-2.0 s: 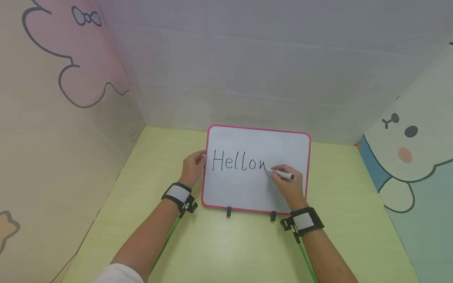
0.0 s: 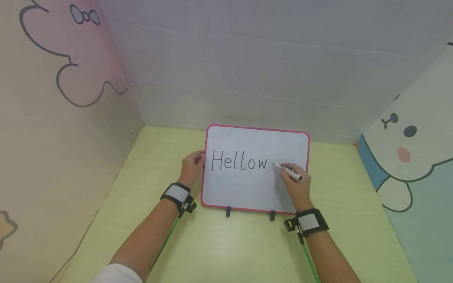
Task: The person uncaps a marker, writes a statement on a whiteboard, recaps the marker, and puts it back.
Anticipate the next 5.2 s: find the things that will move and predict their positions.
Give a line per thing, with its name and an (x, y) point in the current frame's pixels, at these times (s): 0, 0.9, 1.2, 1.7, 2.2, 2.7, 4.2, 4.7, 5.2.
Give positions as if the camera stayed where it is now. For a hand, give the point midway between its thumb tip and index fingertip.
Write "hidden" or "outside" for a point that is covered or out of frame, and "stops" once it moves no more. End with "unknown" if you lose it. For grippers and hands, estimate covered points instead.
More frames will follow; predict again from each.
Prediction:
white marker pen: (290, 172) (290, 174) (289, 171) (293, 172) (299, 172) (296, 171) (294, 172) (297, 171) (304, 171)
right hand: (280, 167) (280, 170) (280, 167) (283, 167) (290, 168) (287, 167) (285, 168) (288, 168) (294, 166)

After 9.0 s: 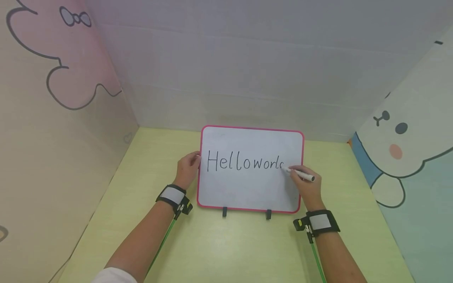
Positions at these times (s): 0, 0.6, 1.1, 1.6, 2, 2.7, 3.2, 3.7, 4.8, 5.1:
white marker pen: (300, 174) (302, 172) (302, 170) (302, 168) (302, 172) (307, 173) (311, 173) (309, 171) (309, 177) (312, 177)
right hand: (290, 170) (293, 168) (293, 165) (293, 165) (293, 169) (298, 168) (303, 167) (300, 167) (300, 173) (302, 172)

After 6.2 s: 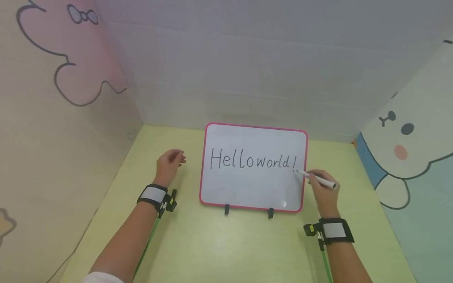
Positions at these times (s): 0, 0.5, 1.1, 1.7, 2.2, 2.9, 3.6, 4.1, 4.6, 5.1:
white marker pen: (318, 179) (323, 182) (329, 190) (307, 196) (272, 209) (256, 225) (251, 232) (248, 230) (248, 235) (247, 230)
black marker cap: (174, 193) (174, 193) (175, 191) (204, 180) (233, 204) (232, 218) (235, 229) (235, 227) (230, 226) (224, 225)
left hand: (182, 154) (174, 191) (172, 195) (202, 183) (234, 207) (234, 210) (231, 223) (232, 220) (231, 228) (240, 230)
right hand: (308, 174) (312, 176) (320, 183) (306, 195) (278, 211) (261, 225) (268, 231) (260, 227) (250, 236) (252, 231)

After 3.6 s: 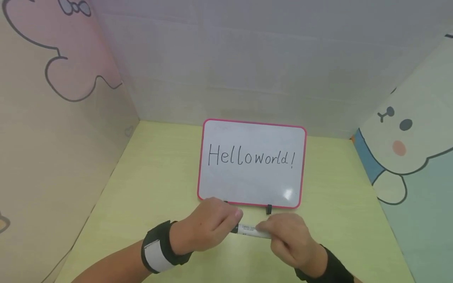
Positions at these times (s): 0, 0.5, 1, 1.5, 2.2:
white marker pen: (251, 231) (248, 228) (248, 234) (246, 228) (178, 170)
black marker cap: (234, 229) (235, 226) (229, 225) (223, 224) (175, 192)
left hand: (230, 221) (231, 218) (230, 226) (239, 229) (177, 180)
right hand: (268, 230) (260, 225) (249, 234) (252, 230) (264, 210)

